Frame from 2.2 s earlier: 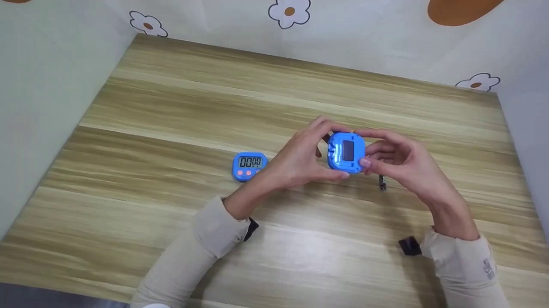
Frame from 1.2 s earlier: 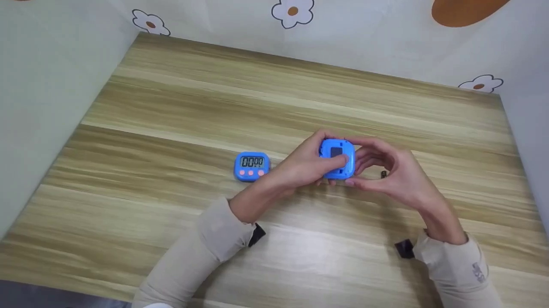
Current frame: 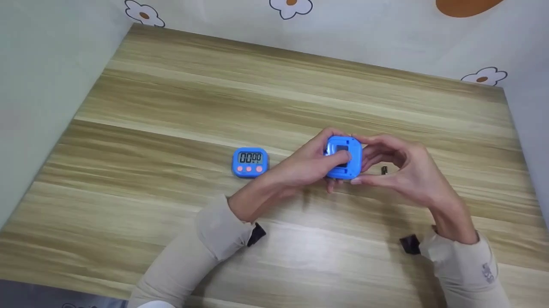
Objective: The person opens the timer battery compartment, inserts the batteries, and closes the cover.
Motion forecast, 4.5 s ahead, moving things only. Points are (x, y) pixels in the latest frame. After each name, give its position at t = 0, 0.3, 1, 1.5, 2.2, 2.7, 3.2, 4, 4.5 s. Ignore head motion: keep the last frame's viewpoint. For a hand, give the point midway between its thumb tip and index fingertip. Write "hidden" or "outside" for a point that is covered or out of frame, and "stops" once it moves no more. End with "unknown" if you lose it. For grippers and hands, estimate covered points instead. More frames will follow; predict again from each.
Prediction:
blue battery cover: (357, 159) (355, 159) (361, 156) (363, 154) (365, 170) stops
small black battery: (384, 171) (384, 171) (384, 171) (384, 171) (384, 171) (384, 171) (384, 171) (375, 164) (358, 163)
left hand: (350, 151) (346, 152) (346, 149) (350, 156) (342, 150) (343, 154) (341, 157) (342, 161) (344, 163)
right hand: (354, 165) (349, 164) (359, 160) (361, 160) (363, 175) (363, 176) (378, 178) (371, 170) (354, 170)

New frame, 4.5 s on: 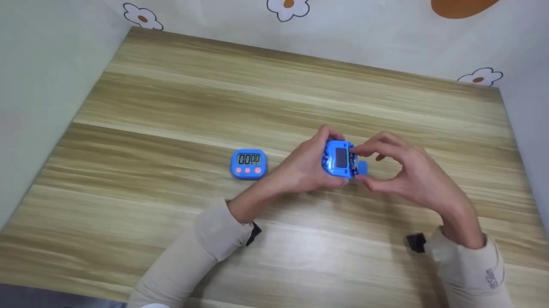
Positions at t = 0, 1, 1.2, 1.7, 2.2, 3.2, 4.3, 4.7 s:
blue battery cover: (363, 169) (363, 169) (363, 169) (363, 169) (363, 169) (367, 153) (361, 153) (360, 149)
small black battery: (353, 163) (355, 152) (355, 151) (358, 149) (354, 148) (353, 152) hidden hidden
left hand: (341, 164) (346, 157) (346, 156) (348, 155) (344, 152) (343, 156) (348, 157) (348, 154)
right hand: (352, 171) (356, 157) (356, 155) (357, 154) (362, 172) (364, 160) (363, 157) (363, 154)

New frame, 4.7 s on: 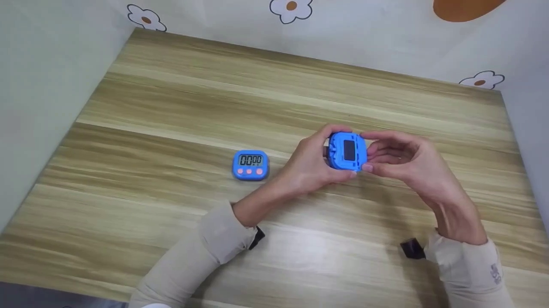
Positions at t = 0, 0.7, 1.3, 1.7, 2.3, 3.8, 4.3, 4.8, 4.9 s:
blue battery cover: (362, 151) (362, 148) (369, 146) (374, 151) (373, 147) hidden hidden hidden hidden
right hand: (364, 156) (367, 151) (375, 148) (379, 151) (375, 153) (366, 157) (370, 155) (353, 162) (353, 161)

